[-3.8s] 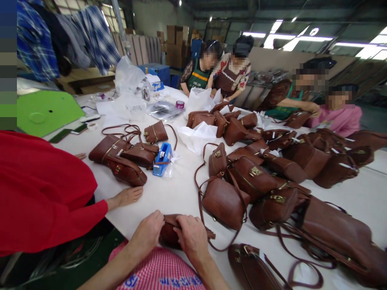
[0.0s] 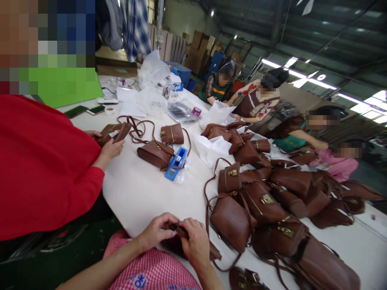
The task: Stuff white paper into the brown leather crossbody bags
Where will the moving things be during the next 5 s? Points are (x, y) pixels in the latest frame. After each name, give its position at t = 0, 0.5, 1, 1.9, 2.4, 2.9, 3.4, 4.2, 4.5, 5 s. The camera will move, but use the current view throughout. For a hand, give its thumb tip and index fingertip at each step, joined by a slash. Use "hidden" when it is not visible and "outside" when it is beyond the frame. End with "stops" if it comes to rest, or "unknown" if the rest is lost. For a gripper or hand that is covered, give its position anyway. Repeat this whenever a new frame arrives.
brown leather crossbody bag: (178, 240) (181, 242) (179, 244) (185, 241) (186, 242) (184, 239) (184, 236) (181, 233) (181, 236) (196, 233)
small white stick: hidden hidden hidden hidden (174, 242) (176, 241) (176, 231) hidden hidden hidden
left hand: (173, 236)/(178, 226) (175, 233)/(179, 225) (175, 235)/(181, 230) (173, 234)/(177, 231) (177, 231)/(182, 238) (175, 234)/(177, 235) (177, 227)/(183, 229) (177, 224)/(180, 231) (175, 227)/(179, 232) (182, 221)/(189, 225)
right hand: (182, 230)/(179, 230) (191, 238)/(184, 232) (185, 232)/(183, 237) (180, 248)/(181, 245) (184, 243)/(182, 235) (183, 239)/(181, 234) (183, 237)/(183, 232) (184, 235)/(181, 220) (187, 234)/(183, 236) (197, 224)/(190, 222)

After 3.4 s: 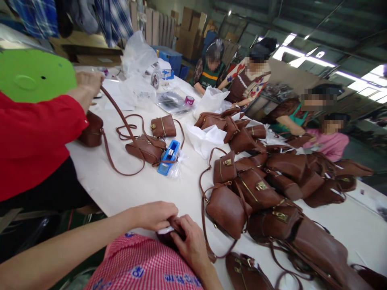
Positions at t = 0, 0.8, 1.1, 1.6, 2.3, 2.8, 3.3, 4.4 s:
brown leather crossbody bag: (174, 234) (171, 231) (171, 233) (185, 230) (183, 219) (184, 223) (189, 234) (188, 237)
small white stick: (164, 230) hidden hidden hidden (169, 215) (168, 213) (168, 216) (169, 216)
left hand: (166, 226)/(172, 227) (166, 222)/(169, 229) (163, 226)/(169, 230) (170, 219)/(177, 223) (172, 212)/(178, 215) (172, 209)/(176, 212) (173, 212)/(176, 215) (176, 222)/(180, 221)
right hand: (174, 234)/(173, 229) (175, 231)/(171, 217) (179, 230)/(174, 233) (186, 220)/(179, 219) (178, 213)/(176, 208) (179, 214)/(175, 208) (178, 216)/(178, 207) (188, 239)/(190, 241)

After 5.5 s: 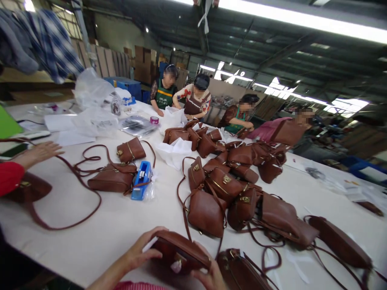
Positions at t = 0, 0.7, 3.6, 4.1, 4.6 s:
brown leather crossbody bag: (178, 256) (157, 247) (222, 141) stops
brown leather crossbody bag: (196, 175) (196, 175) (196, 175) (196, 174) (174, 194)
small white stick: (149, 244) (129, 223) hidden hidden hidden
left hand: (160, 257)/(167, 231) (136, 234)/(144, 218) unknown
right hand: (193, 276)/(193, 242) (179, 240)/(173, 228) (203, 164)/(203, 165) (200, 176)/(203, 174) (191, 193)/(190, 197)

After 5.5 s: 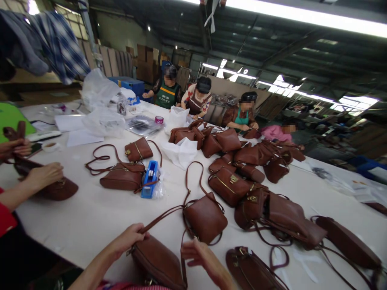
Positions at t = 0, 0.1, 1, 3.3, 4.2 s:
brown leather crossbody bag: (157, 260) (157, 260) (164, 259) (147, 244) (133, 239)
brown leather crossbody bag: (205, 218) (206, 216) (214, 212) (205, 210) (199, 210)
left hand: (145, 239)/(149, 237) (141, 240)/(148, 236) (140, 230)/(141, 233) (127, 223)/(129, 229) (118, 241)/(122, 238)
right hand: (191, 245)/(183, 247) (198, 226)/(192, 228) (124, 256)/(125, 251) (214, 219)/(214, 206) (163, 204)/(162, 207)

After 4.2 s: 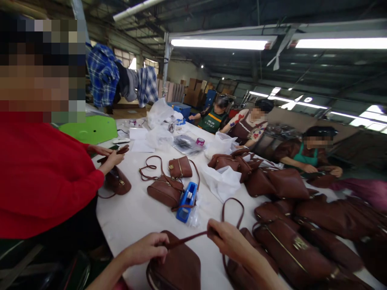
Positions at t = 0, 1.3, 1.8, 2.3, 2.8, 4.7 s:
brown leather crossbody bag: (177, 264) (185, 261) (184, 270) (184, 287) (203, 280) outside
left hand: (165, 258)/(168, 257) (189, 224)/(186, 231) (185, 220)/(183, 227) (192, 221)/(190, 225) (196, 213)/(199, 214) (222, 247)/(217, 241)
right hand: (212, 239)/(211, 242) (204, 213)/(203, 199) (179, 236)/(177, 248) (186, 255)/(188, 239) (207, 272)/(200, 276) (214, 269)/(215, 239)

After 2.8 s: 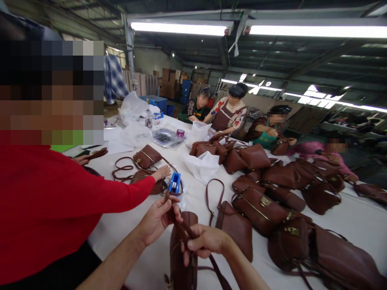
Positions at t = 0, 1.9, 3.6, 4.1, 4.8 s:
brown leather crossbody bag: (183, 254) (211, 278) (235, 238) (223, 280) (194, 263)
left hand: (172, 199)/(176, 199) (201, 221)/(198, 219) unknown
right hand: (187, 246)/(183, 251) (197, 242)/(196, 217) (242, 217)/(235, 211) (234, 213)/(229, 202) (206, 204)/(201, 209)

